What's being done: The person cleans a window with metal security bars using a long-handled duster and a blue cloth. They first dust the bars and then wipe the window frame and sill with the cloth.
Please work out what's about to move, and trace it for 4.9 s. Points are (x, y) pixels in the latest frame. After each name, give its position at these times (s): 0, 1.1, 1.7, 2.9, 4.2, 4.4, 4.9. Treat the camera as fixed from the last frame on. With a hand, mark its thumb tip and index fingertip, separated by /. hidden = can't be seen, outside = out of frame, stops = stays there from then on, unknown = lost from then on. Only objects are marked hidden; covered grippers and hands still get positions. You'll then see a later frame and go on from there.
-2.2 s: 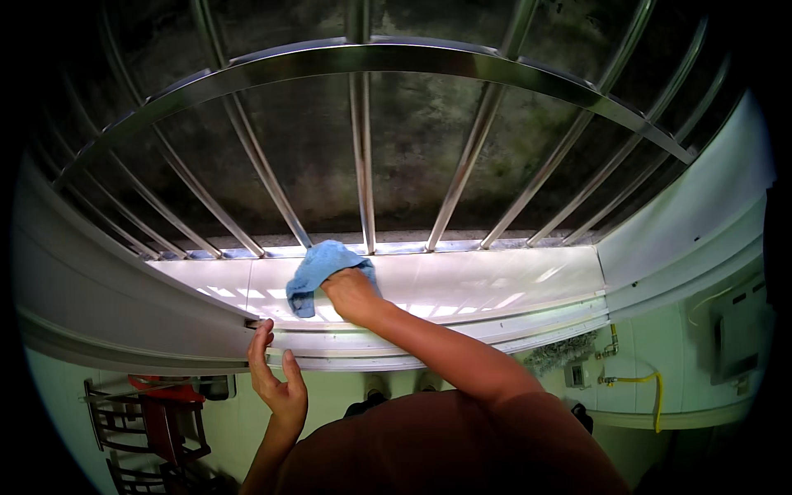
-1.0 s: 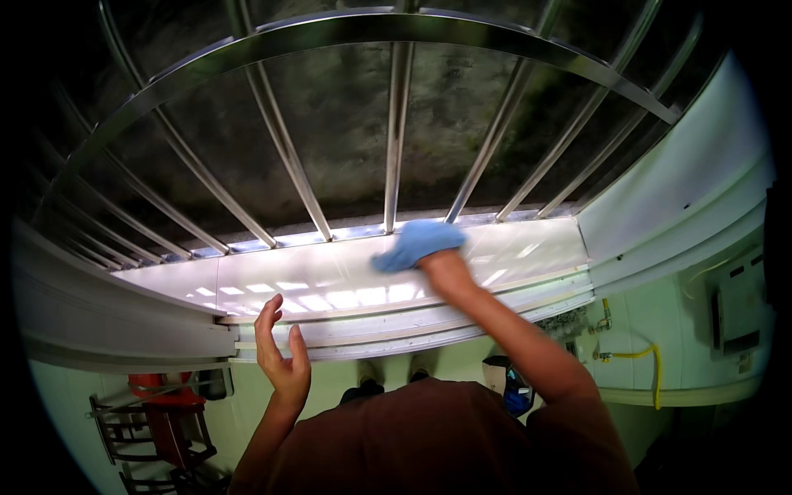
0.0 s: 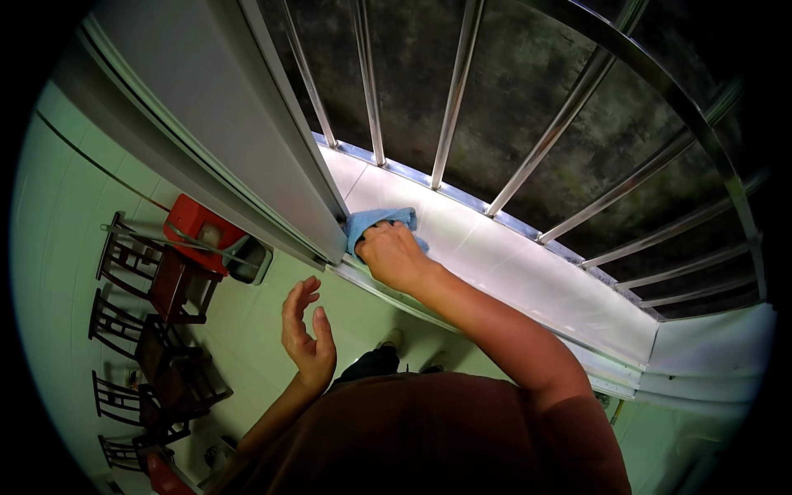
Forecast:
blue cloth: (377, 229) (402, 241) (391, 264) (476, 308) (386, 259) (432, 286) (570, 351)
left hand: (318, 309)/(301, 282) (306, 302)/(308, 280) (305, 272)/(314, 235) (318, 246)/(332, 209) (318, 251)/(332, 214) (317, 249)/(332, 212) (321, 249)/(324, 213)
right hand: (374, 257)/(370, 257) (400, 264)/(399, 260) (407, 292)/(395, 286) (480, 327)/(470, 320) (378, 281)/(375, 274) (435, 310)/(427, 303) (567, 358)/(562, 355)

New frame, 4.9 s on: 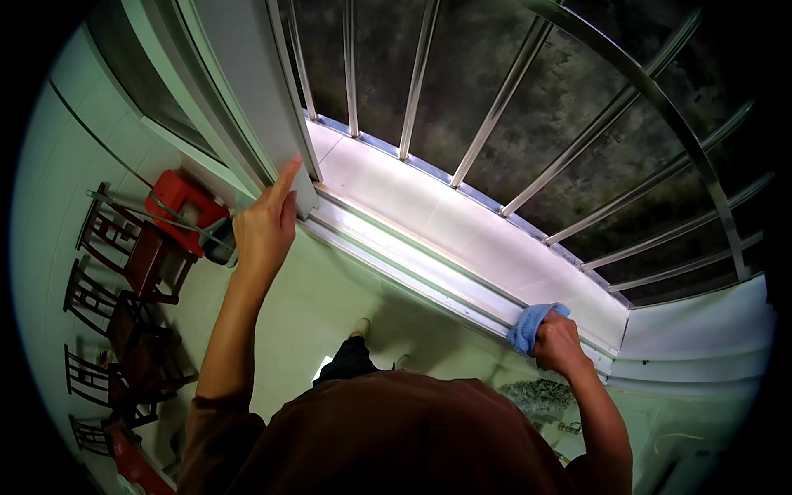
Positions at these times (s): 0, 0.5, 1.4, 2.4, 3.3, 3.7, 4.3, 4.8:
blue cloth: (535, 325) (349, 223) (560, 336) (517, 327) (579, 361) (571, 363) (577, 364) (591, 360)
left hand: (291, 195)/(297, 158) (298, 207)/(299, 170) (439, 268)/(457, 238) (463, 256)/(483, 240) (556, 345)/(576, 348) (547, 359)/(561, 353) (550, 363)/(564, 356) (567, 344)/(570, 335)
right hand: (531, 333)/(527, 329) (333, 245)/(329, 240) (554, 349)/(553, 344) (485, 343)/(487, 338) (580, 394)/(596, 382) (556, 399)/(572, 389) (570, 384)/(589, 378) (610, 369)/(617, 366)

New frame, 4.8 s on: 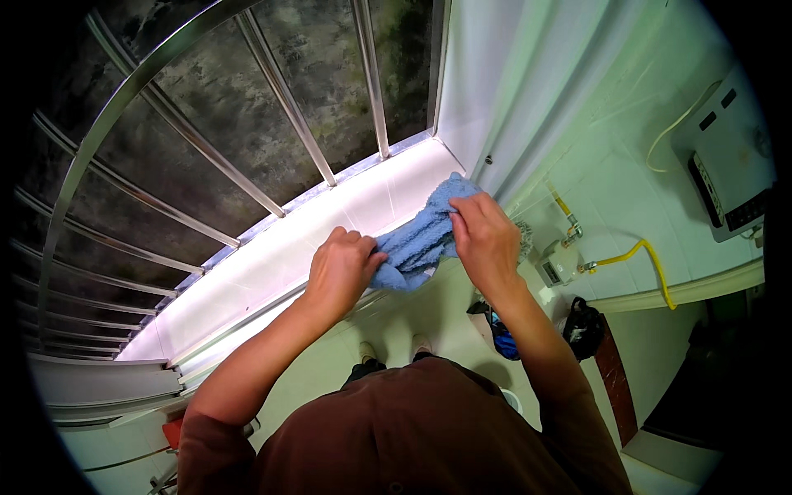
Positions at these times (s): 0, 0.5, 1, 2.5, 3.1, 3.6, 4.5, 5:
blue cloth: (421, 239) (418, 239) (426, 233) (331, 114) (395, 157) (420, 219) (425, 214) (358, 124)
left hand: (380, 259)/(372, 251) (397, 271)/(379, 266) (408, 254)/(412, 245) (338, 146)/(334, 100) (361, 221)/(377, 200) (405, 257)/(408, 241) (412, 239)/(416, 208) (370, 163)/(363, 130)
right hand: (458, 217)/(458, 207) (460, 226)/(461, 225) (423, 229)/(440, 228) (340, 89)/(337, 80) (436, 142)/(421, 112) (422, 233)/(449, 232) (430, 218)/(438, 200) (383, 134)/(377, 116)

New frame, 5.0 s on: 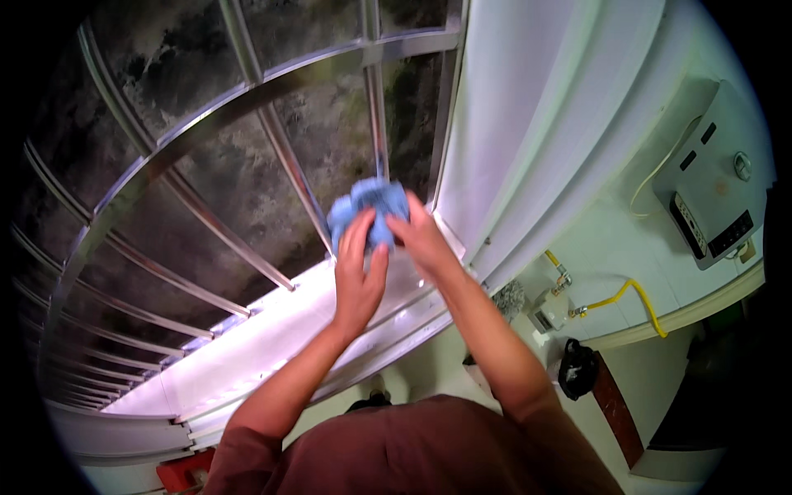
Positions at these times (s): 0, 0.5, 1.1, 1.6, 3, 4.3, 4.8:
blue cloth: (368, 210) (333, 199) (430, 291) (433, 310) (468, 283) (439, 282) (436, 274)
left hand: (381, 250)/(373, 218) (350, 233)/(336, 196) (418, 325)/(427, 316) (406, 321)/(415, 305) (456, 282)/(469, 269) (429, 264)/(455, 258) (425, 265)/(442, 260)
right hand: (391, 220)/(384, 201) (347, 186)/(339, 170) (439, 303)/(458, 288) (433, 308)/(455, 287) (470, 348)/(472, 337) (491, 390)/(493, 383) (489, 389)/(489, 383)

